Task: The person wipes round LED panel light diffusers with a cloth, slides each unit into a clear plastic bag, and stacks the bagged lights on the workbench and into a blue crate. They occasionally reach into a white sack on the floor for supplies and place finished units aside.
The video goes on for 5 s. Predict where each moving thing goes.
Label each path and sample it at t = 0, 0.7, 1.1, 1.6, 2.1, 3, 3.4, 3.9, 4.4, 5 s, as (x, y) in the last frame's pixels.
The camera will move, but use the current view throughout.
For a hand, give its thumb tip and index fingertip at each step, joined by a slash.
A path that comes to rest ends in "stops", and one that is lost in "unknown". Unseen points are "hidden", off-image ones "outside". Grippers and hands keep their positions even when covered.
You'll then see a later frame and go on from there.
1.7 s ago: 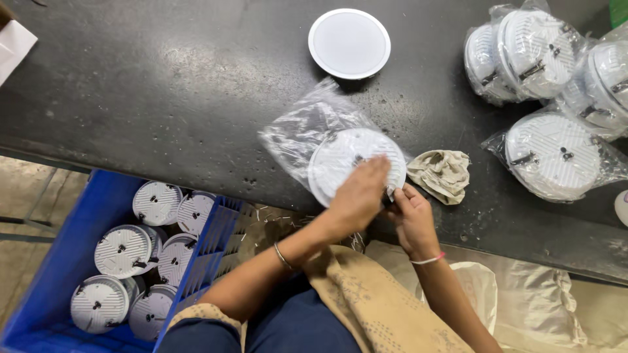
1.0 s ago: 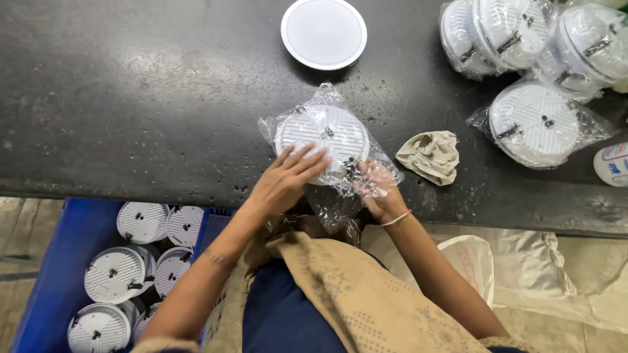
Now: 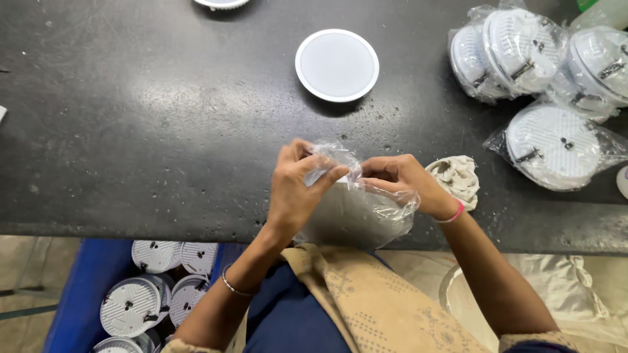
round white LED panel light: (351, 211) (334, 192) (344, 198) (336, 197) (351, 198) (565, 134) stops
clear plastic bag: (353, 201) (339, 186) (347, 193) (336, 193) (352, 196) (561, 137) stops
white woven sack: (453, 299) (453, 299) (453, 299) (453, 299) (453, 299) (453, 299) (472, 307) outside outside (505, 307)
left hand: (342, 172)/(336, 164) (374, 178)/(362, 151) (352, 165)/(351, 151) (332, 171)/(320, 150) (334, 153)/(343, 122) (472, 294)/(481, 284) (467, 294)/(471, 288) outside outside/(538, 321) (490, 308)/(503, 277)
right hand: (363, 182)/(355, 176) (359, 162)/(352, 165) (357, 160)/(350, 166) (348, 166)/(341, 172) (369, 185)/(377, 172) (625, 175)/(617, 171) (488, 323)/(485, 317) outside (539, 314)/(537, 313) (513, 315)/(515, 312)

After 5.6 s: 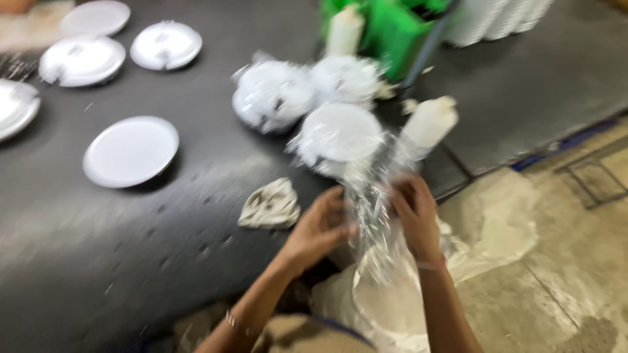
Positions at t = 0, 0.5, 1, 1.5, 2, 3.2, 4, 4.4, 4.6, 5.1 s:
round white LED panel light: (132, 151) (132, 151) (132, 151) (132, 151) (132, 151) (132, 151) (127, 146) (195, 143) (237, 207) (200, 227)
clear plastic bag: (373, 216) (185, 172) (110, 210) (98, 231) (121, 219) (106, 248) (104, 248) (88, 244) (77, 234) (106, 219)
left hand: (348, 226)/(336, 193) (141, 201)/(140, 202) (62, 225)/(55, 220) (152, 263)/(106, 232) (142, 257)/(141, 254) outside (146, 221)/(103, 203) (168, 250)/(147, 214) (142, 234)/(132, 208) (173, 238)/(170, 210)
right hand: (395, 195)/(396, 186) (250, 184)/(249, 182) (147, 160)/(129, 157) (148, 269)/(126, 225) (150, 232)/(141, 207) (167, 247)/(161, 199) (159, 162)/(137, 150) (222, 120)/(221, 126) (268, 175)/(262, 178) (245, 204)/(238, 205)

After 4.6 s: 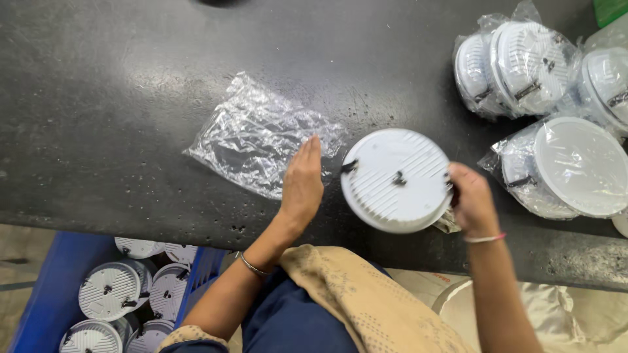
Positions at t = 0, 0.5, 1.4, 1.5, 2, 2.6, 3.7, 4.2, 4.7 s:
round white LED panel light: (397, 180) (359, 183) (353, 159) (351, 159) (337, 161) (333, 153) (346, 213) (352, 218) (344, 222)
clear plastic bag: (263, 137) (289, 133) (311, 129) (312, 132) (336, 157) (334, 160) (354, 193) (361, 206) (353, 211)
left hand: (312, 165)/(315, 136) (336, 184)/(345, 155) (364, 188)/(368, 156) (367, 187)/(370, 153) (374, 230)/(390, 199) (337, 193)/(359, 180) (337, 188)/(341, 168) (362, 181)/(360, 165) (416, 241)/(391, 192)
right hand: (452, 167)/(441, 165) (408, 182)/(397, 177) (396, 179)/(387, 171) (392, 182)/(383, 173) (382, 177)/(374, 166) (369, 184)/(366, 174) (391, 168)/(377, 167) (371, 199)/(360, 188) (373, 187)/(361, 182)

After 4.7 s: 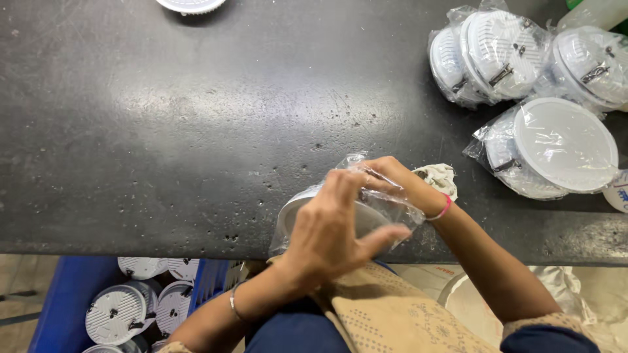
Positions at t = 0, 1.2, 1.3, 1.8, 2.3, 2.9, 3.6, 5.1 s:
round white LED panel light: (336, 222) (342, 221) (344, 217) (509, 121) (561, 140) (550, 146) stops
clear plastic bag: (345, 211) (342, 217) (345, 214) (511, 124) (557, 143) (549, 149) stops
white woven sack: (461, 304) (461, 304) (461, 304) (461, 304) (461, 304) (490, 347) outside (462, 304)
left hand: (397, 228)/(368, 184) (321, 189)/(342, 186) (321, 190)/(345, 181) (313, 177)/(316, 155) (406, 254)/(420, 235) (477, 332)/(477, 321) outside (291, 132)/(299, 116)
right hand: (358, 183)/(346, 180) (353, 183)/(349, 182) (356, 191)/(354, 184) (531, 183)/(564, 173) (550, 183)/(567, 172) outside (451, 350)/(453, 345) (440, 177)/(436, 169)

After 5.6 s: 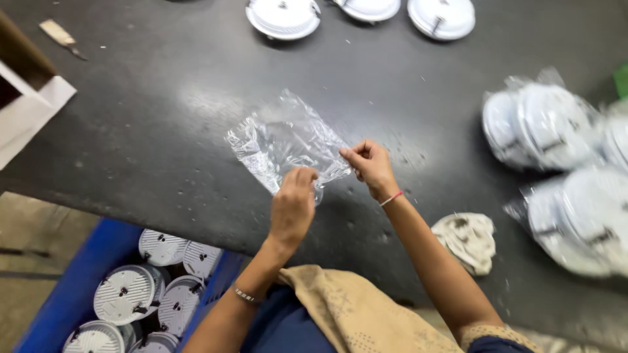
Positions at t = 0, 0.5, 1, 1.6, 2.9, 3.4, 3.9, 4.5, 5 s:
round white LED panel light: (283, 14) (283, 14) (295, 27) (367, 188) (429, 124) stops
round white LED panel light: hidden (287, 33) (299, 59) (354, 229) (372, 183) (400, 160) (386, 202) (350, 223) (346, 221)
clear plastic bag: (289, 145) (191, 155) (193, 166) (237, 153) (224, 162) (237, 172) (284, 175) (279, 180) (289, 187)
left hand: (313, 184)/(314, 174) (246, 185)/(256, 171) (248, 189)/(253, 163) (281, 180)/(293, 156) (265, 197)/(281, 153) (283, 187)/(306, 152) (331, 224)/(344, 157) (339, 215)/(359, 174) (350, 221)/(376, 181)
right hand: (342, 151)/(350, 156) (303, 45)/(301, 51) (320, 49)/(315, 50) (410, 214)/(404, 208) (351, 238)/(359, 200) (420, 160)/(415, 150) (437, 195)/(422, 185) (396, 215)/(385, 206) (395, 217)/(384, 207)

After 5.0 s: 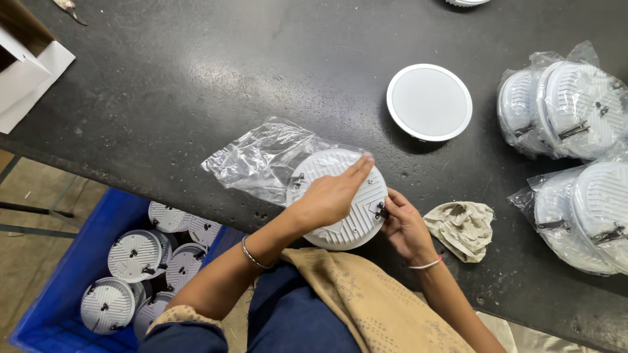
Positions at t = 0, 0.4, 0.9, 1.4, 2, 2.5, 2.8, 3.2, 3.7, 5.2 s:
round white LED panel light: (337, 199) (348, 179) (338, 166) (370, 174) (356, 225) (354, 226) (358, 230) (355, 231) (350, 229) (621, 231)
clear plastic bag: (280, 162) (339, 172) (344, 178) (378, 175) (357, 213) (359, 219) (361, 224) (356, 226) (352, 226) (613, 231)
left hand: (339, 199)/(370, 160) (378, 220)/(413, 193) (305, 204)/(335, 174) (331, 181)/(328, 174) (354, 180)/(345, 178) (381, 199)/(367, 174) (381, 196)/(373, 180) (354, 192)/(363, 192) (323, 197)/(348, 194) (406, 275)/(417, 268)
right hand: (389, 199)/(380, 188) (407, 196)/(393, 188) (384, 182)/(378, 171) (459, 188)/(440, 194) (376, 201)/(364, 184) (374, 185)/(368, 193) (374, 187)/(372, 199) (369, 193)/(366, 199) (351, 208)/(347, 186) (509, 311)/(508, 297)

